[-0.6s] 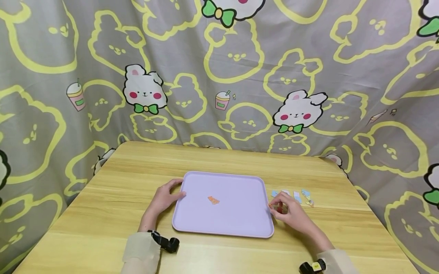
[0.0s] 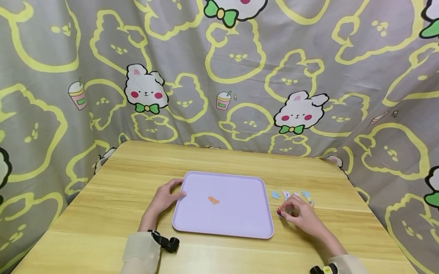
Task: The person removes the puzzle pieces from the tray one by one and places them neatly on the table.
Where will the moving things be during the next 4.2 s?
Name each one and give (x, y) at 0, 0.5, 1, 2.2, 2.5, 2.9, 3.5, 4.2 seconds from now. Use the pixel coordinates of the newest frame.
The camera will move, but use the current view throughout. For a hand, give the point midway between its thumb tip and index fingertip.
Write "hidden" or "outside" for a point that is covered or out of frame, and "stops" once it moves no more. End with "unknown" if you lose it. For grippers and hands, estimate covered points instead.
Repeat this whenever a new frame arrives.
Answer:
slender orange-pink puzzle piece: (281, 209) (290, 209) (297, 210) (301, 210) (300, 211) (301, 211) (301, 212) hidden
right hand: (283, 213) (293, 214) (301, 215) (303, 214) (303, 214) (302, 215) (302, 213) (292, 210)

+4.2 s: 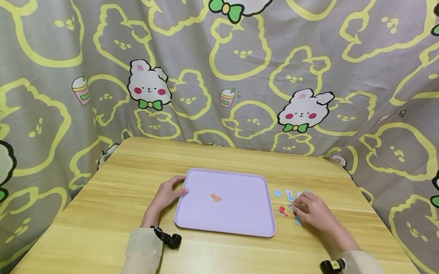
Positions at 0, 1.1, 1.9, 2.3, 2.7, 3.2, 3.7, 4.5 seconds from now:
orange puzzle piece: (216, 198) (216, 198) (216, 198) (214, 197) (215, 198) (214, 199) (218, 198) (232, 198)
right hand: (295, 209) (248, 198) (219, 199) (214, 199) (216, 203) (216, 203) (219, 202) (234, 202)

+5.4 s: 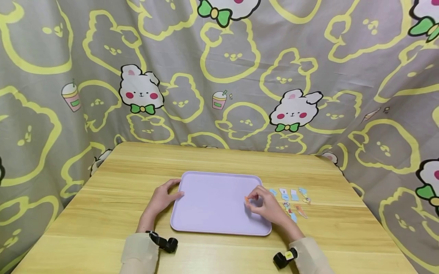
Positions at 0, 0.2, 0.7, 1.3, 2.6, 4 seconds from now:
orange puzzle piece: (247, 200) (250, 200) (259, 201) (272, 204) (300, 207) (309, 209)
right hand: (248, 204) (251, 205) (260, 206) (274, 207) (303, 213) (312, 214)

